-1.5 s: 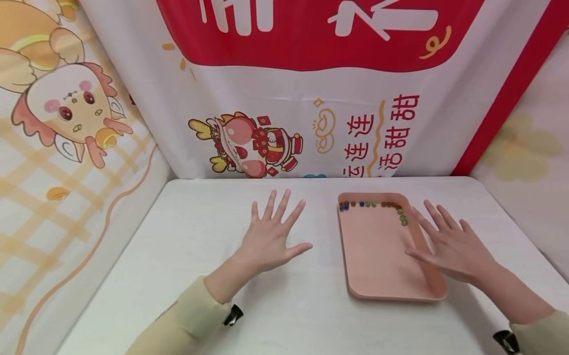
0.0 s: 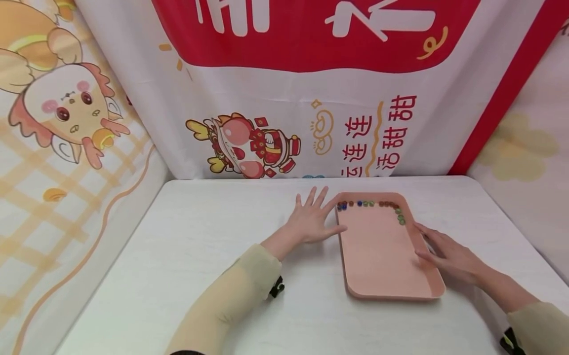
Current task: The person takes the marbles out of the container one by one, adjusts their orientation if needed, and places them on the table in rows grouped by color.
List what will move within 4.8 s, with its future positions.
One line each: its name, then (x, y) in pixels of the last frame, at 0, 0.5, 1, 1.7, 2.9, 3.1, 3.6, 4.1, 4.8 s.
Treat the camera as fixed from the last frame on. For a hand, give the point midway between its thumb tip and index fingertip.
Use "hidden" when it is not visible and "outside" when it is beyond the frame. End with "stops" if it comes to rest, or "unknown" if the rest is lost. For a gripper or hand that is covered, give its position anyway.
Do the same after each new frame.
dark blue marble: (344, 207) (344, 207) (344, 207) (345, 206) (349, 208) (349, 210) (350, 208) (337, 204) (290, 201)
left hand: (339, 209) (347, 205) (347, 206) (344, 205) (344, 209) (346, 210) (348, 209) (335, 205) (289, 201)

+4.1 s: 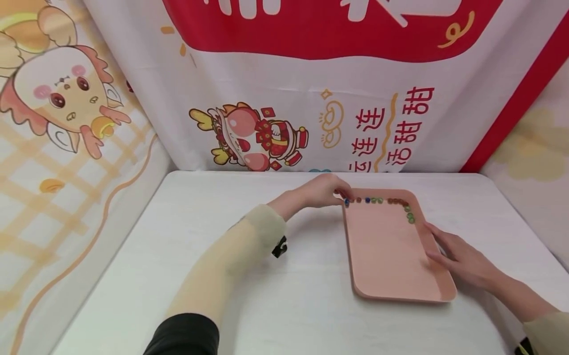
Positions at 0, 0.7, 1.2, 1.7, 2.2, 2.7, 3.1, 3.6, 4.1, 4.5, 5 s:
dark blue marble: (347, 201) (298, 198) (273, 201) (264, 206) stops
left hand: (345, 202) (296, 197) (270, 201) (263, 206) (262, 209) (262, 209) (261, 206) (283, 195) (324, 194) (350, 200) (348, 202)

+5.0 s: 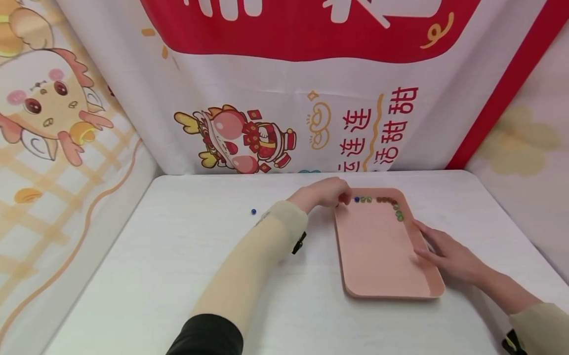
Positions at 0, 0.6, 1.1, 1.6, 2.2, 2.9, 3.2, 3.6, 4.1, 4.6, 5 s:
light blue marble: (340, 203) (340, 205) (341, 207) (342, 208) (342, 208) (344, 203) (335, 203) (318, 205) (302, 206) (286, 207) (269, 206)
left hand: (337, 202) (340, 205) (339, 206) (339, 208) (340, 210) (341, 204) (330, 204) (315, 206) (300, 206) (284, 208) (268, 207)

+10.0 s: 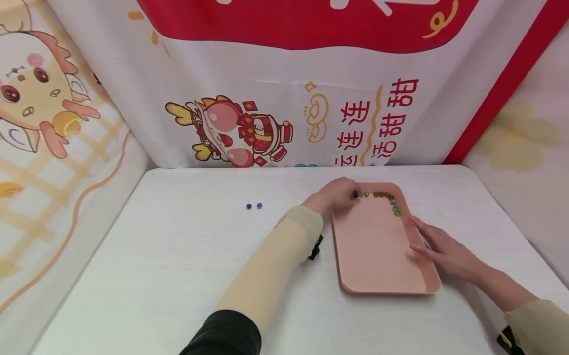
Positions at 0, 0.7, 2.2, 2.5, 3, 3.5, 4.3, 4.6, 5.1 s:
dark blue marble: (355, 195) (355, 200) (328, 200) (311, 198) (279, 193) (269, 201) stops
left hand: (352, 200) (352, 201) (327, 201) (308, 198) (276, 194) (266, 202) (266, 206) (266, 206) (265, 200)

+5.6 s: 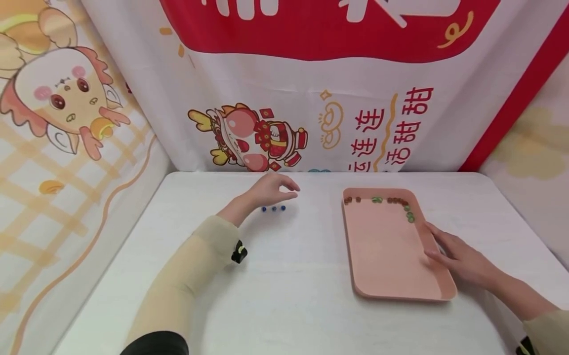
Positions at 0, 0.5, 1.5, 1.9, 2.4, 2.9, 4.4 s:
green marble: (374, 200) (374, 200) (374, 200) (374, 200) (374, 200) (376, 201) (383, 221)
left hand: (293, 193) (321, 198) (367, 203) (367, 204) (373, 204) (375, 204) (379, 221)

